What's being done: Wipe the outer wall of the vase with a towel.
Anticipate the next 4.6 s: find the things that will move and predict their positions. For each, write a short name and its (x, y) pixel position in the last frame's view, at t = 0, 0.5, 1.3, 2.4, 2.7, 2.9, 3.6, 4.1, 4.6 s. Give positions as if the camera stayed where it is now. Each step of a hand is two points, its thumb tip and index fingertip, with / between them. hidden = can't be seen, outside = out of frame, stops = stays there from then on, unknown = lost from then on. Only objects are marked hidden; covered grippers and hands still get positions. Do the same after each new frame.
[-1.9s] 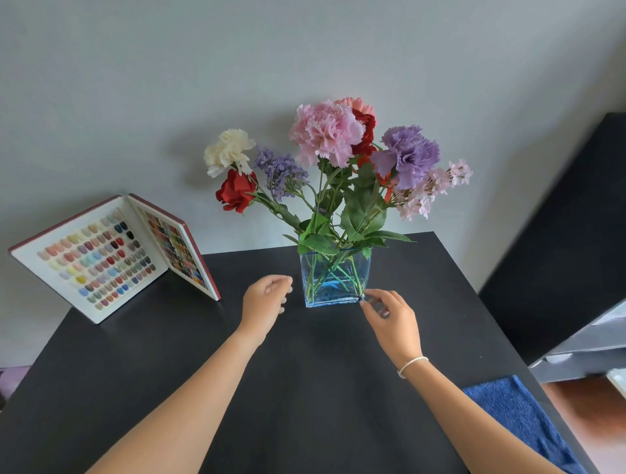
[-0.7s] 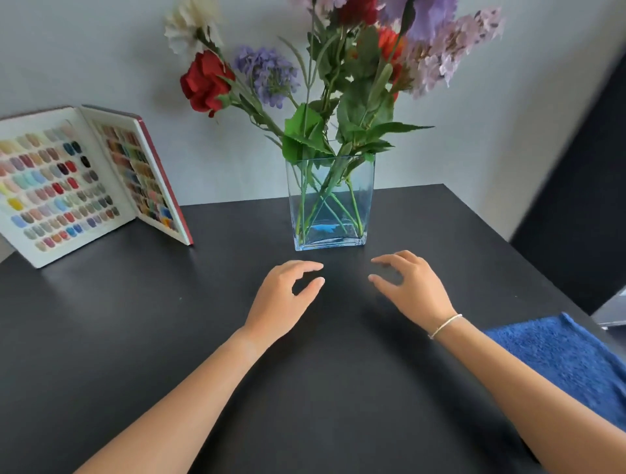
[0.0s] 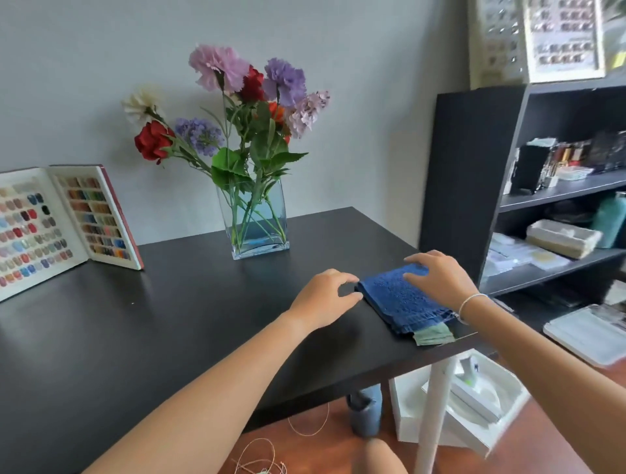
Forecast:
blue towel: (406, 300) (419, 304) (338, 243) (263, 249) (264, 244) (261, 239) (266, 219) (266, 223) (270, 217)
left hand: (360, 292)/(358, 279) (404, 276)/(407, 266) (300, 207)/(307, 200) (227, 219)/(232, 214) (230, 216)/(233, 210) (229, 214)/(233, 210) (226, 205)/(213, 195) (235, 208)/(224, 197) (235, 209)/(223, 197)
right hand: (405, 274)/(405, 261) (439, 280)/(442, 280) (330, 189)/(329, 191) (286, 210)/(282, 210) (288, 204)/(283, 201) (285, 205)/(280, 198) (264, 207)/(276, 181) (266, 206)/(292, 195) (251, 214)/(272, 190)

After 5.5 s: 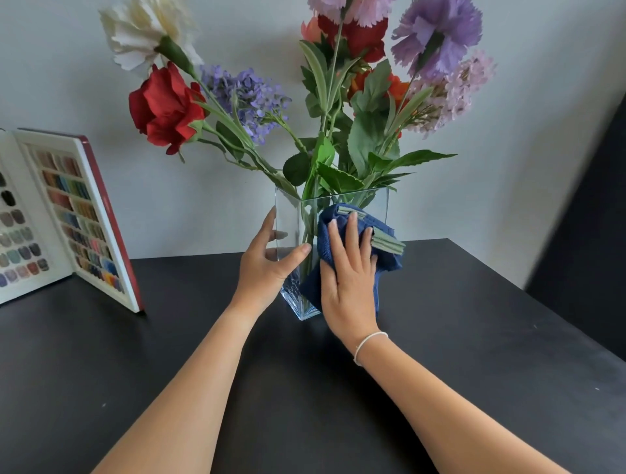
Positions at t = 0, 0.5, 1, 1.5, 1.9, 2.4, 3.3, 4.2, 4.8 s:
glass vase with flowers: (315, 239) (326, 240) (331, 242) (327, 242) (330, 237) (331, 243) (329, 249) stops
blue towel: (350, 252) (359, 255) (363, 266) (356, 253) (350, 269) (343, 279) (352, 287) (388, 294) (395, 295)
right hand: (325, 259)/(332, 218) (363, 234)/(379, 198) (370, 244)/(386, 216) (331, 249)/(360, 218) (334, 293)/(325, 252) (349, 306)/(314, 286) (350, 316)/(316, 307) (345, 313)/(329, 298) (347, 309)/(329, 300)

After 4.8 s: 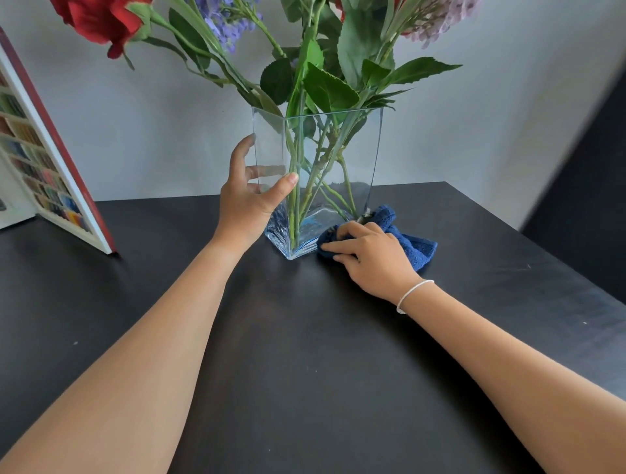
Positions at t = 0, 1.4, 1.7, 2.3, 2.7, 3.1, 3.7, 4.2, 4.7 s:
glass vase with flowers: (316, 174) (317, 173) (318, 174) (317, 174) (317, 176) (315, 176) (318, 176) (318, 176) (302, 177)
blue towel: (386, 235) (379, 239) (417, 236) (349, 248) (390, 205) (350, 208) (345, 233) (362, 199) (324, 190)
left hand: (294, 171)/(260, 134) (293, 173)/(260, 134) (294, 172)/(260, 134) (293, 173)/(260, 134) (292, 174)/(259, 135) (291, 173)/(258, 134) (294, 174)/(259, 133) (285, 173)/(255, 133) (294, 192)/(256, 134)
right hand: (335, 249)/(317, 240) (330, 251)/(311, 247) (365, 235)/(351, 229) (286, 263)/(265, 259) (388, 196)/(378, 181) (351, 191)/(345, 168) (307, 259)/(279, 257) (372, 169)/(371, 146) (328, 166)/(314, 142)

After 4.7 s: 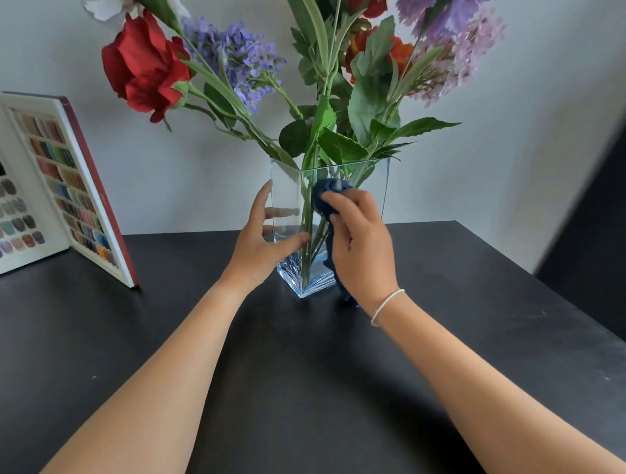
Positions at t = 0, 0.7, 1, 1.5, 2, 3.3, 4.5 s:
glass vase with flowers: (315, 220) (327, 220) (327, 215) (328, 217) (329, 217) (320, 214) (323, 213)
blue towel: (335, 235) (358, 254) (336, 263) (331, 274) (397, 252) (392, 271) hidden
left hand: (307, 234)/(273, 181) (310, 233)/(276, 179) (307, 233)/(274, 180) (305, 230)/(272, 180) (305, 230)/(273, 180) (277, 218)/(277, 198) (361, 313)/(386, 280)
right hand: (338, 213)/(326, 191) (372, 215)/(363, 195) (340, 255)/(323, 244) (321, 297)/(291, 295) (381, 269)/(357, 269) (383, 246)/(370, 233) (465, 367)/(465, 344)

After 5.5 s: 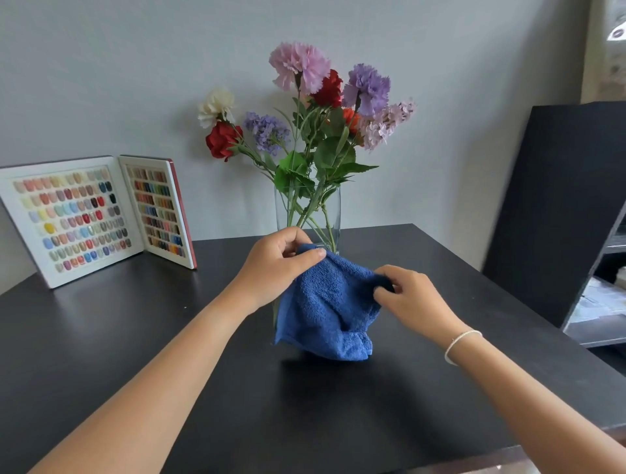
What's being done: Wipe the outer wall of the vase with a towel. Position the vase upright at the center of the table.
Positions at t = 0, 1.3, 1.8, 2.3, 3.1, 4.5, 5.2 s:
blue towel: (328, 306) (480, 362) (490, 350) stops
left hand: (324, 250)/(313, 258) (428, 321)/(410, 302) (392, 315)/(389, 300) (290, 313)/(295, 302) (262, 322)/(261, 310) (287, 249)/(271, 232) (281, 242)/(265, 229)
right hand: (376, 292)/(368, 289) (486, 319)/(480, 293) (478, 302)/(456, 283) (362, 292)/(350, 283) (313, 316)/(320, 301) (319, 245)/(341, 227) (310, 245)/(328, 225)

